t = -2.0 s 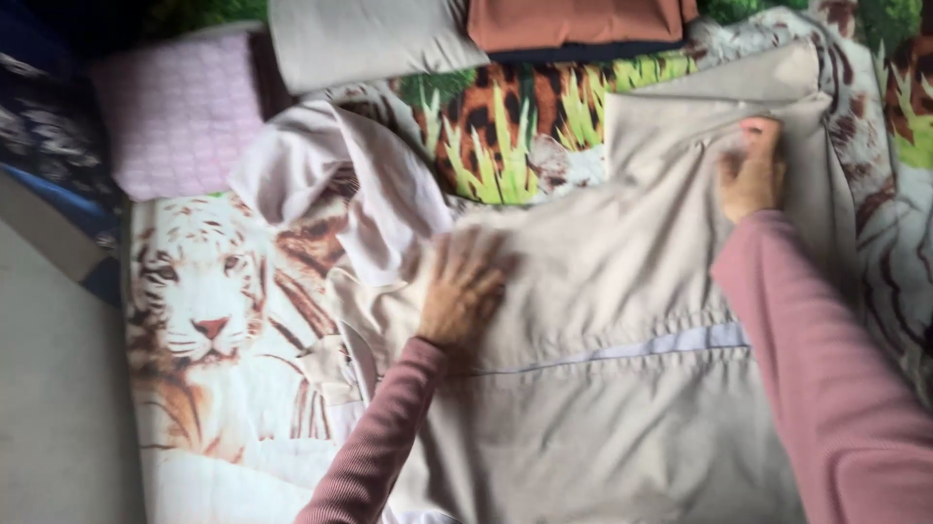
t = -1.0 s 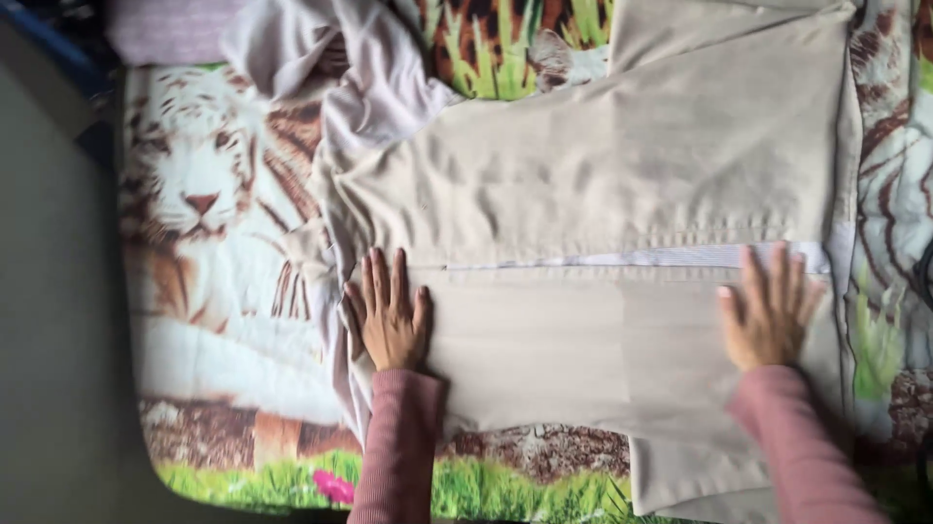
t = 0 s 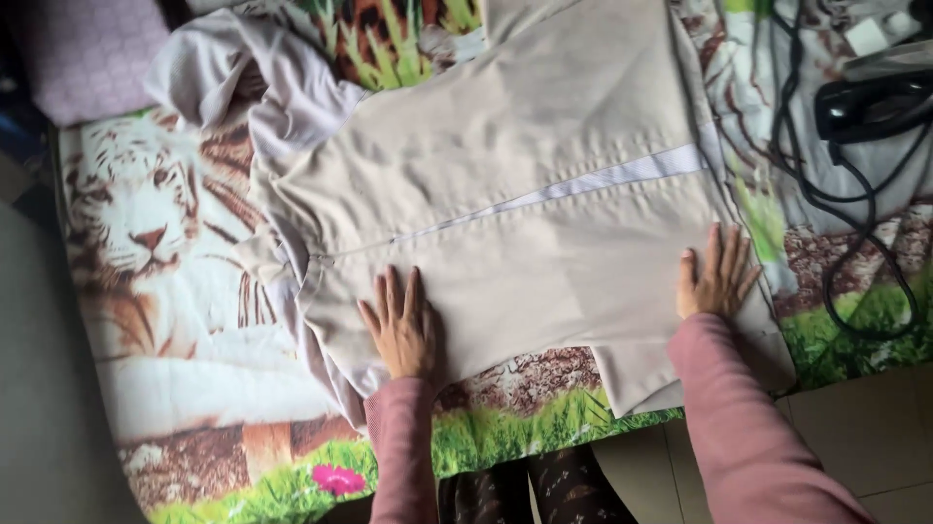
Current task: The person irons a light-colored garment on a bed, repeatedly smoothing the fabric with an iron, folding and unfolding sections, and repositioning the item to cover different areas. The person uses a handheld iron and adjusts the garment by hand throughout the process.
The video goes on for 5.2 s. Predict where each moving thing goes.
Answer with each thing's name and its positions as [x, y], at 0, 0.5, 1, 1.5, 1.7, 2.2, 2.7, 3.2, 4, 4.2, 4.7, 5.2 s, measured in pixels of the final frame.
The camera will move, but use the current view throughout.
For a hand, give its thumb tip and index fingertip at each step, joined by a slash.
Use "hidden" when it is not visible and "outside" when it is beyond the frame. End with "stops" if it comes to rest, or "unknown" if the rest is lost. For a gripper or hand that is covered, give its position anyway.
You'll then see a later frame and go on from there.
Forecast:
beige and lilac garment: [503, 204] [502, 204] [503, 201] [507, 208] [524, 195] [495, 210] stops
black and silver corded iron: [878, 96] [878, 96] [878, 96] [878, 96] [878, 96] [913, 47] [576, 120] [545, 99] [662, 55] [659, 40] [464, 146] [424, 140]
left hand: [425, 306]/[418, 269] [512, 274]/[499, 231] [555, 215]/[545, 177] [676, 148]/[695, 119] [698, 127]/[714, 77] [595, 143]/[583, 104] [432, 185]/[397, 158] [473, 162]/[447, 125] [506, 90]/[495, 49] [506, 98]/[492, 60] [373, 156]/[348, 126] [312, 168]/[293, 138]
right hand: [685, 254]/[714, 224] [625, 206]/[648, 164] [708, 155]/[717, 139] [718, 172]/[728, 172] [822, 167]/[847, 166] [861, 98]/[879, 91] [583, 106]/[600, 110] [522, 80]/[561, 83] [652, 16]/[686, 28] [647, 14]/[682, 20] [448, 149]/[475, 138] [408, 143]/[443, 128]

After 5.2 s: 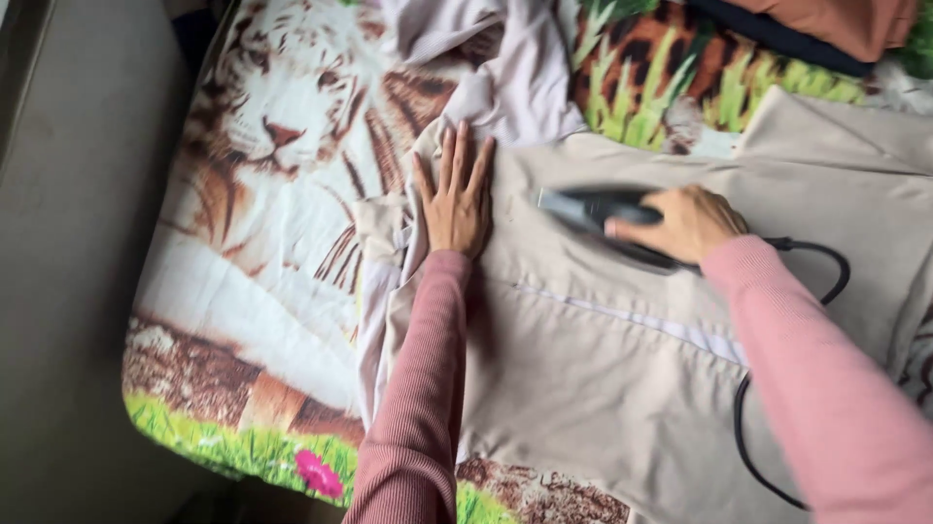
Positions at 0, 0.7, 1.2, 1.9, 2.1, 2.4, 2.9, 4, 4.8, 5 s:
black and silver corded iron: [612, 223] [526, 214] [491, 187] [538, 228] [592, 217] [621, 198] [655, 231] [732, 223] [816, 262] [863, 268]
left hand: [484, 178]/[487, 139] [408, 186]/[391, 188] [406, 190]/[395, 198] [414, 194]/[389, 165] [502, 205]/[480, 149] [528, 215]/[510, 171] [533, 216]/[515, 171] [600, 205]/[598, 164] [693, 229]/[702, 187] [692, 234]/[700, 188]
right hand: [607, 228]/[644, 228] [500, 211]/[547, 216] [474, 184]/[515, 197] [524, 216]/[564, 225] [576, 207]/[617, 221] [612, 184]/[650, 197] [637, 218]/[679, 232] [731, 210]/[768, 232] [829, 248]/[859, 273] [880, 244]/[909, 281]

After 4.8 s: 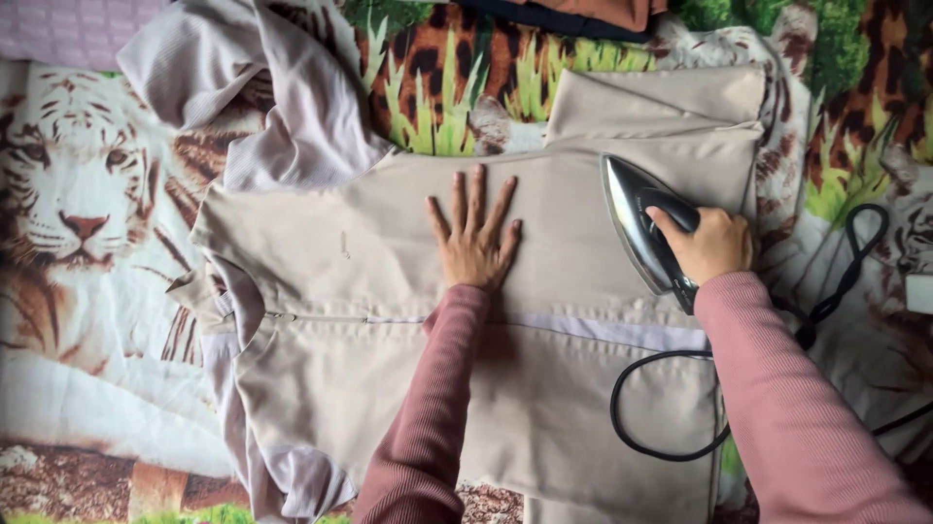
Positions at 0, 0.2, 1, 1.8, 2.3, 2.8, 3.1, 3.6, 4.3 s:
black and silver corded iron: [652, 223] [700, 216] [654, 357] [576, 432] [652, 449] [727, 466] [609, 459] [611, 389] [698, 393]
left hand: [519, 222]/[517, 180] [523, 225]/[515, 182] [479, 355]/[463, 314] [465, 416]/[445, 377] [579, 423]/[584, 387] [566, 422]/[560, 380] [508, 383]/[495, 346] [496, 372]/[473, 328] [566, 350]/[567, 311]
right hand: [650, 211]/[687, 226] [700, 194]/[737, 222] [654, 337]/[681, 355] [574, 424]/[605, 443] [654, 442]/[675, 451] [735, 455]/[737, 473] [610, 452]/[629, 454] [593, 370]/[627, 386] [702, 382]/[717, 395]

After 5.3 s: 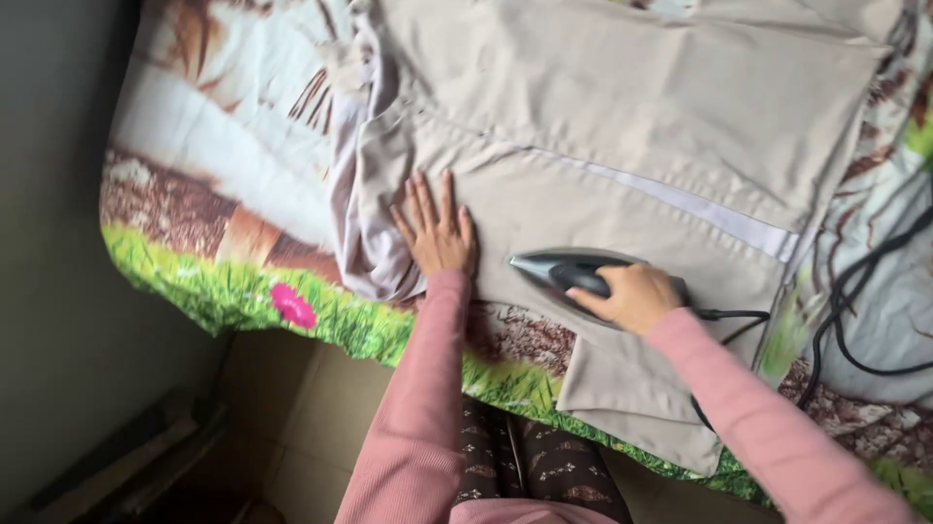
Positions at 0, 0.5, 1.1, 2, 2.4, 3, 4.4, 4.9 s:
black and silver corded iron: [583, 284] [589, 268] [531, 223] [440, 185] [425, 187] [513, 214] [483, 81] [535, 34]
left hand: [466, 208]/[449, 172] [460, 206]/[444, 170] [395, 201]/[360, 171] [381, 194]/[365, 196] [368, 200]/[360, 201] [387, 197]/[383, 176] [450, 121]/[416, 87] [448, 118]/[419, 84]
right hand: [579, 288]/[606, 288] [582, 271]/[615, 277] [521, 221]/[561, 213] [427, 168]/[466, 183] [405, 180]/[455, 179] [498, 205]/[545, 217] [467, 71]/[517, 75] [530, 18]/[569, 24]

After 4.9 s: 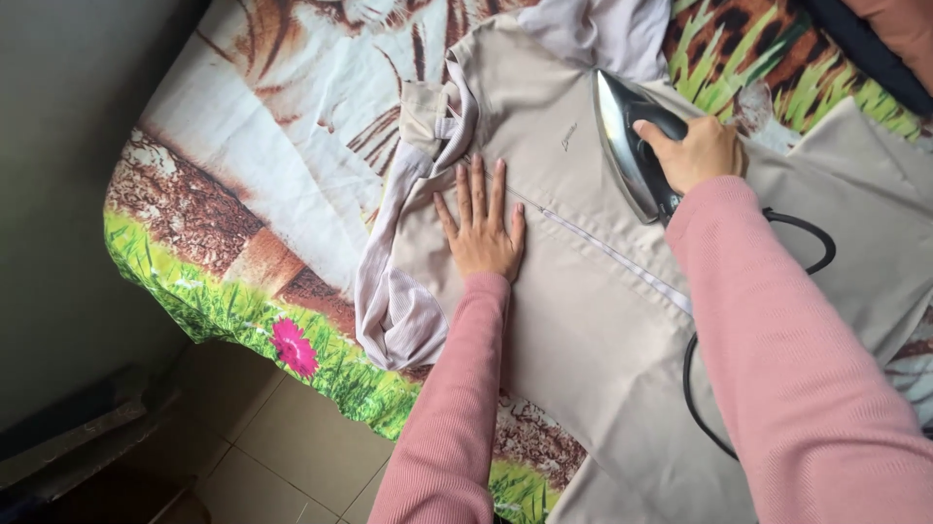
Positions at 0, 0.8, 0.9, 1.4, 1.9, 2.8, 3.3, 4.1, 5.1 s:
beige and lilac garment: [641, 274] [641, 274] [641, 274] [641, 274] [641, 274] [641, 274] [641, 274] [641, 274] [642, 298]
black and silver corded iron: [639, 146] [704, 184] [701, 227] [776, 215] [847, 310] outside outside outside outside
left hand: [523, 206]/[502, 163] [572, 202]/[554, 158] [572, 205]/[553, 162] [568, 207]/[552, 163] [664, 323]/[679, 281] outside/[766, 518] [822, 483]/[825, 480] [791, 443]/[808, 440] [431, 216]/[380, 157]
right hand: [640, 131]/[677, 146] [706, 172]/[743, 192] [703, 213]/[740, 233] [792, 198]/[818, 223] [889, 291]/[888, 326] outside outside outside [546, 187]/[544, 165]

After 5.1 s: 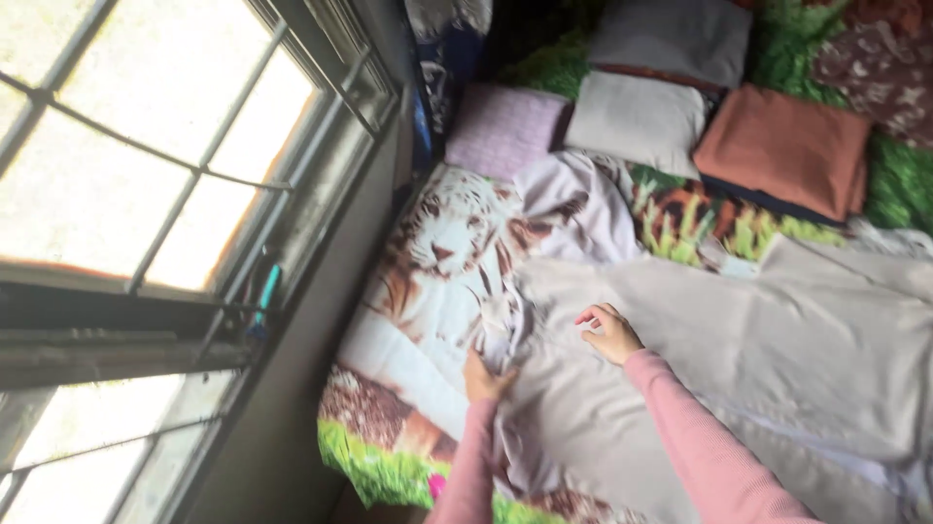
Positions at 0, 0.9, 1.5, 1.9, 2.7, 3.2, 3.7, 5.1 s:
beige and lilac garment: [685, 393] [699, 395] [730, 488] outside [701, 453] [656, 389] [653, 395] [618, 376]
left hand: [515, 367]/[473, 336] [534, 363]/[528, 351] [538, 450]/[534, 426] outside/[737, 520] [552, 367]/[541, 252] [455, 319]/[428, 319] [570, 389]/[590, 345] [560, 264]/[542, 256]
right hand: [585, 331]/[579, 317] [597, 282]/[614, 275] [760, 503]/[769, 466] outside [626, 433]/[650, 376] [660, 393]/[667, 367] [732, 309]/[728, 291] [761, 411]/[773, 394]

